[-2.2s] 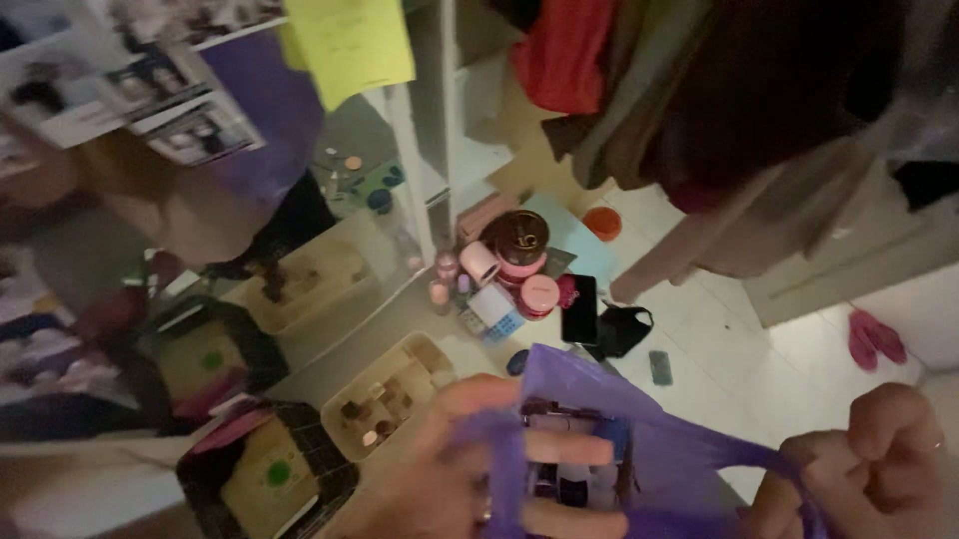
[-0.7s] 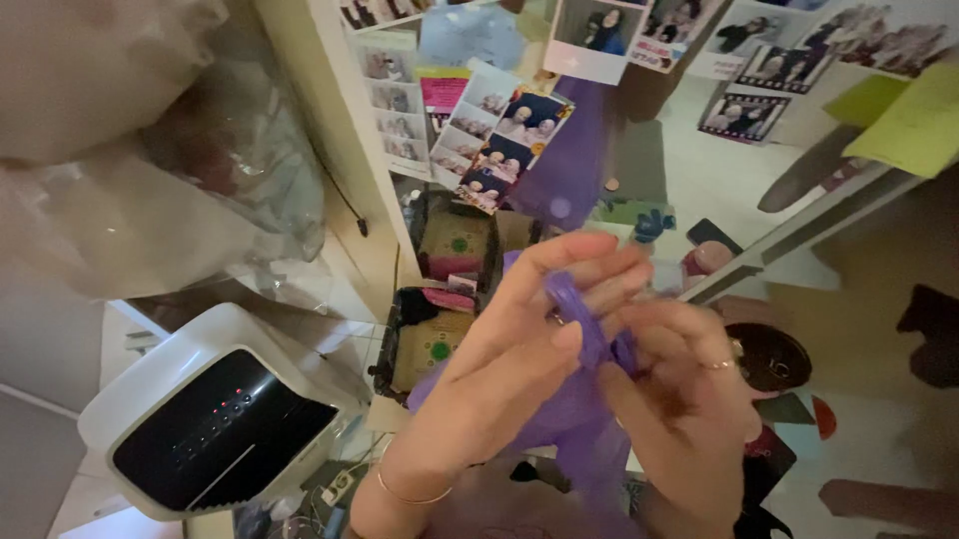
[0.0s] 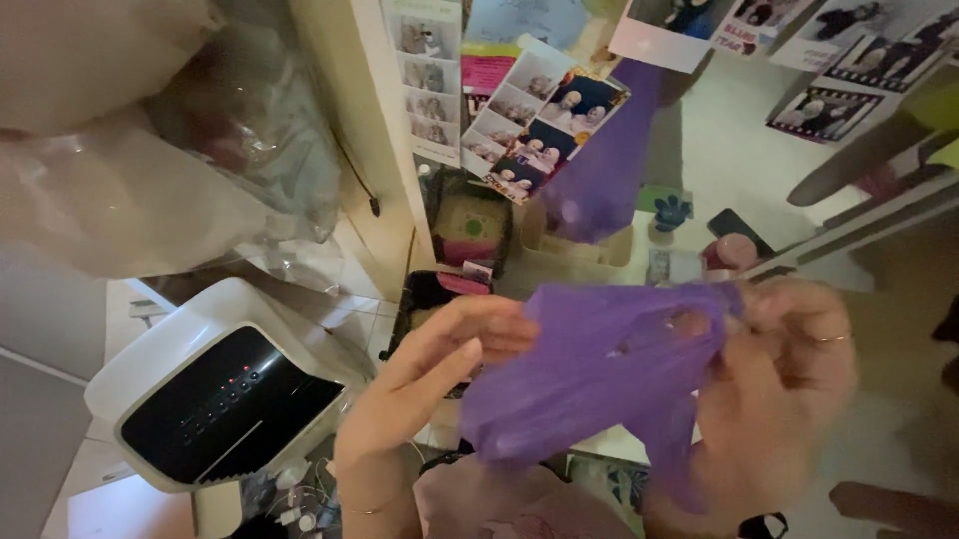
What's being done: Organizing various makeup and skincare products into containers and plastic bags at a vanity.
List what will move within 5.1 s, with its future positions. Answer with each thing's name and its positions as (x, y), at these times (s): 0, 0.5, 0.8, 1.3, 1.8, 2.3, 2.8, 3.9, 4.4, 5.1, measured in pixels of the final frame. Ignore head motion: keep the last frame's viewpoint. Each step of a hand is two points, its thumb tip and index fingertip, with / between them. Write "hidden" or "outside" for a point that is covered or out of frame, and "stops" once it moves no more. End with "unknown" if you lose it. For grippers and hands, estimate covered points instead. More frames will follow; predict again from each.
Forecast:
purple plastic bag: (584, 374) (676, 347) (708, 356) (693, 368) (674, 350) (657, 336) (588, 328) (552, 336) (550, 325) (537, 302)
left hand: (480, 343)/(517, 306) (517, 335)/(535, 302) (515, 393)/(540, 323) (525, 348)/(539, 308) (549, 379)/(551, 339) (572, 408)/(577, 364) (605, 437)/(610, 388) (573, 383)/(552, 353) (558, 376)/(544, 346) (478, 320)/(474, 310)
right hand: (734, 319)/(762, 312) (840, 324)/(875, 322) (877, 356)/(904, 373) (865, 354)/(883, 368) (824, 323)/(850, 327) (758, 309)/(767, 314) (668, 281)/(664, 263) (578, 302)/(562, 281) (597, 296)/(581, 283) (509, 334)/(501, 329)

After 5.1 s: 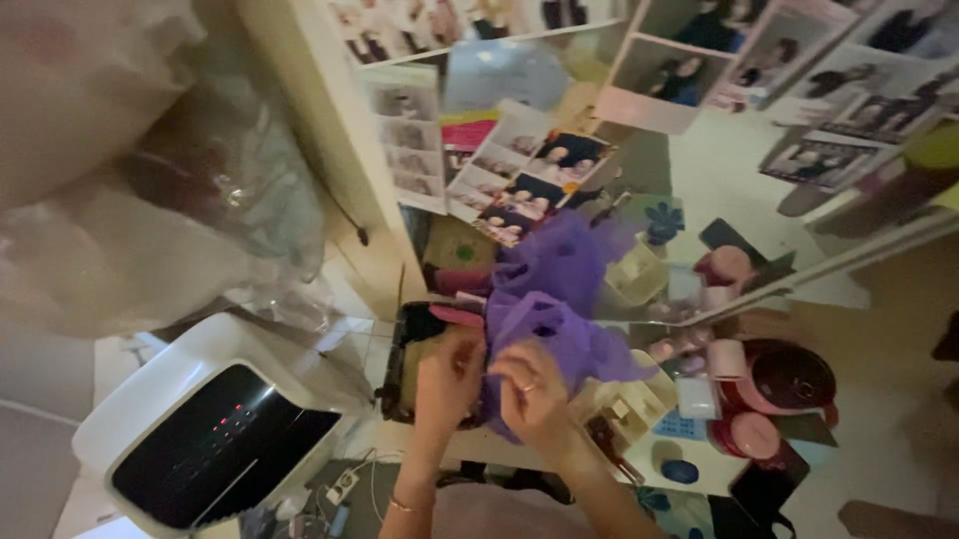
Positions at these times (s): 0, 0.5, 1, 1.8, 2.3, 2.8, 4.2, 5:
black rectangular basket: (423, 359) (434, 359) (434, 355) (447, 391) (609, 442) outside outside outside
left hand: (476, 350)/(471, 339) (387, 365)/(372, 348) (393, 353)/(378, 346) (384, 392)/(369, 372) (542, 418)/(535, 384) outside outside/(658, 522) (645, 538)/(652, 517)
right hand: (508, 366)/(500, 362) (472, 370)/(491, 348) (476, 371)/(484, 340) (511, 386)/(517, 359) (681, 475)/(699, 441) outside outside outside

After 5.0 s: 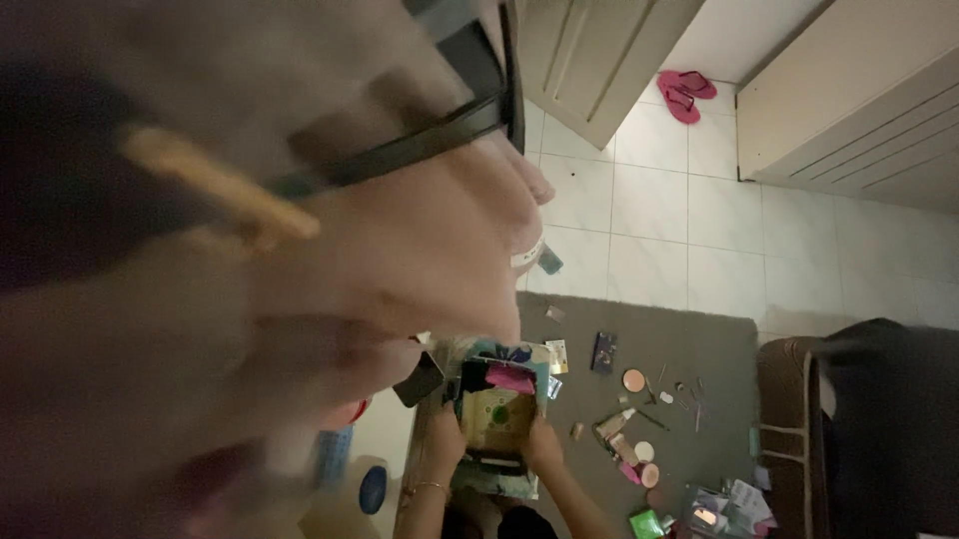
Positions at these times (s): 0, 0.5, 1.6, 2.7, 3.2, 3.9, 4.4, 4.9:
black rectangular basket: (498, 412) (480, 400) stops
left hand: (464, 421)/(449, 402) (480, 396)/(466, 367) outside outside outside outside outside outside
right hand: (533, 440)/(542, 406) (501, 416)/(521, 372) outside outside outside outside outside outside

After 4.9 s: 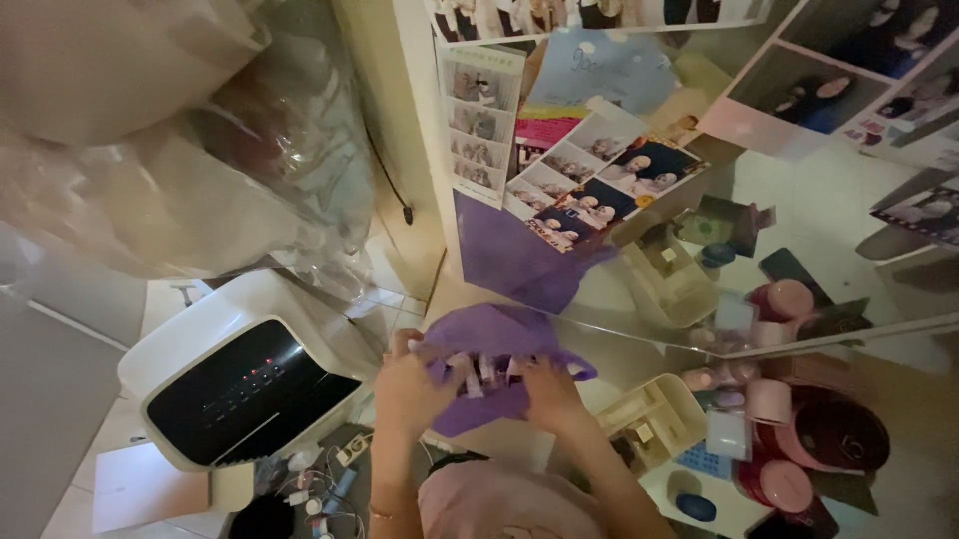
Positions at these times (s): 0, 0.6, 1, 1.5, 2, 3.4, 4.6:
purple plastic bag: (491, 364) (465, 369) stops
cream divided organizer tray: (647, 425) (647, 425) (659, 435) (636, 429) (650, 417) (621, 406) (621, 406)
dark red lip gloss tubes: (636, 457) (636, 457) (636, 457) (636, 457) (636, 457) (612, 410) (607, 409)
left hand: (456, 371)/(447, 351) (594, 381)/(604, 357) (643, 430)/(663, 417) (587, 443)/(588, 424) (601, 391)/(613, 379) (607, 428)/(597, 371) (598, 408)/(605, 392)
right hand: (514, 411)/(524, 361) (642, 377)/(644, 367) (727, 428)/(730, 420) (694, 432)/(713, 416) (694, 443)/(707, 443) (612, 418)/(626, 411) (597, 428)/(609, 417)

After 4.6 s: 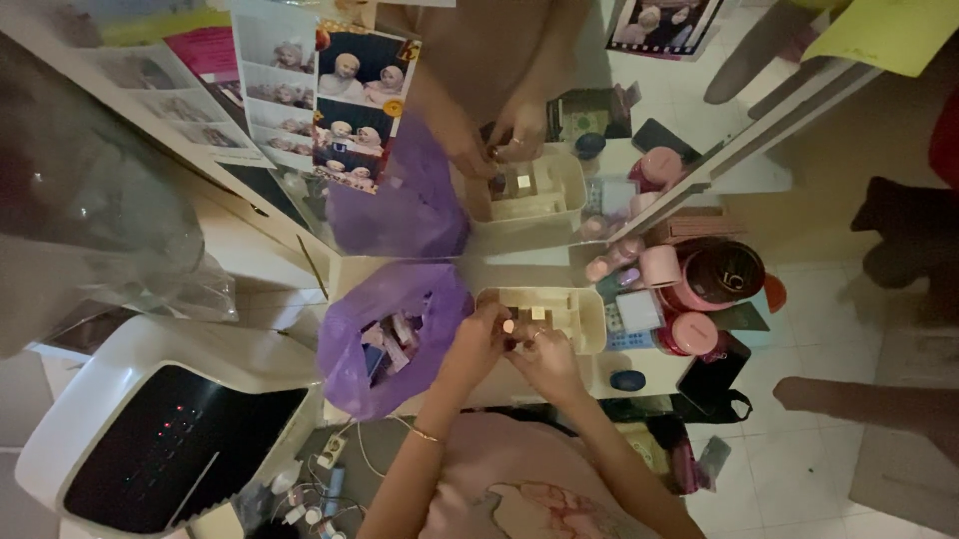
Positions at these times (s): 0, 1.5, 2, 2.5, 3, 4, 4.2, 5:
purple plastic bag: (390, 338) (391, 338) (383, 340) (373, 342) (340, 356) (347, 343) (359, 339) (388, 344)
blue bottle with white cap: hidden hidden hidden hidden (365, 331) (313, 354) (323, 348) (365, 361)
left hand: (503, 332)/(505, 314) (342, 393)/(333, 349) (358, 377)/(332, 353) (343, 381)/(321, 352) (364, 363)/(335, 330) (328, 357)/(284, 333) (345, 359)/(308, 334) (358, 376)/(350, 357)
right hand: (506, 350)/(515, 336) (413, 364)/(385, 337) (386, 388)/(352, 365) (403, 369)/(380, 344) (383, 360)/(376, 320) (377, 319)/(360, 282) (397, 315)/(394, 289) (418, 341)/(401, 321)

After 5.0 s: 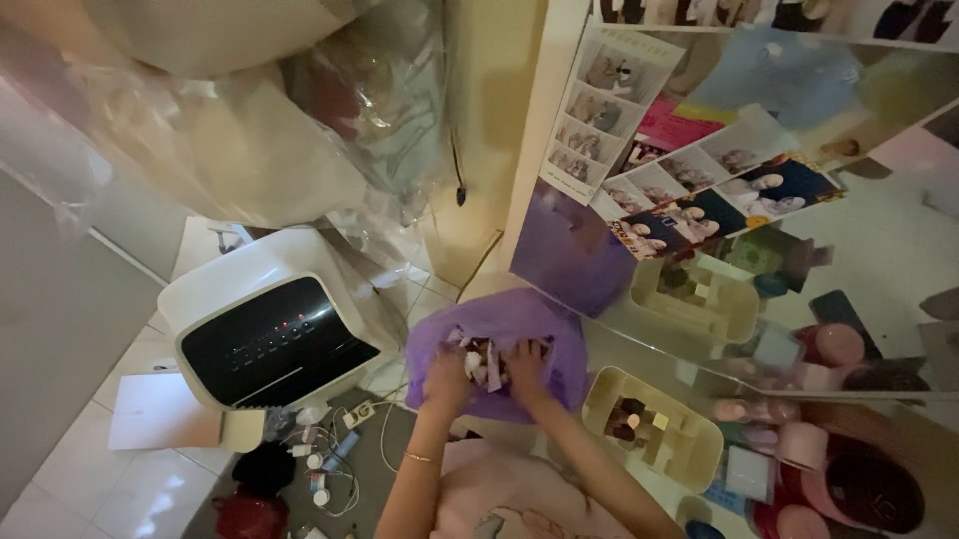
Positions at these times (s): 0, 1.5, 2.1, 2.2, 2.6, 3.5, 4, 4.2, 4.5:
blue bottle with white cap: (472, 362) (454, 326) (473, 333) (477, 338) hidden hidden hidden hidden (496, 375)
white tube with green label: hidden hidden (530, 336) (524, 343) (526, 341) (534, 339) (562, 339) (596, 346) (691, 379)
slim pale printed tube: hidden hidden hidden hidden hidden hidden (537, 345) (569, 352) (675, 383)
left hand: (461, 372)/(461, 351) (464, 321)/(459, 323) (488, 339)/(472, 322) (491, 347)/(473, 326) (508, 364)/(509, 351) (514, 351)/(513, 350) (530, 325)/(524, 317) (563, 329)/(557, 319) (678, 362)/(675, 351)
right hand: (517, 370)/(511, 343) (531, 327)/(525, 330) (529, 339)/(531, 334) (522, 345)/(528, 344) (527, 356)/(534, 349) (535, 354)/(544, 339) (555, 360)/(557, 340) (583, 363)/(589, 342) (669, 391)/(684, 369)

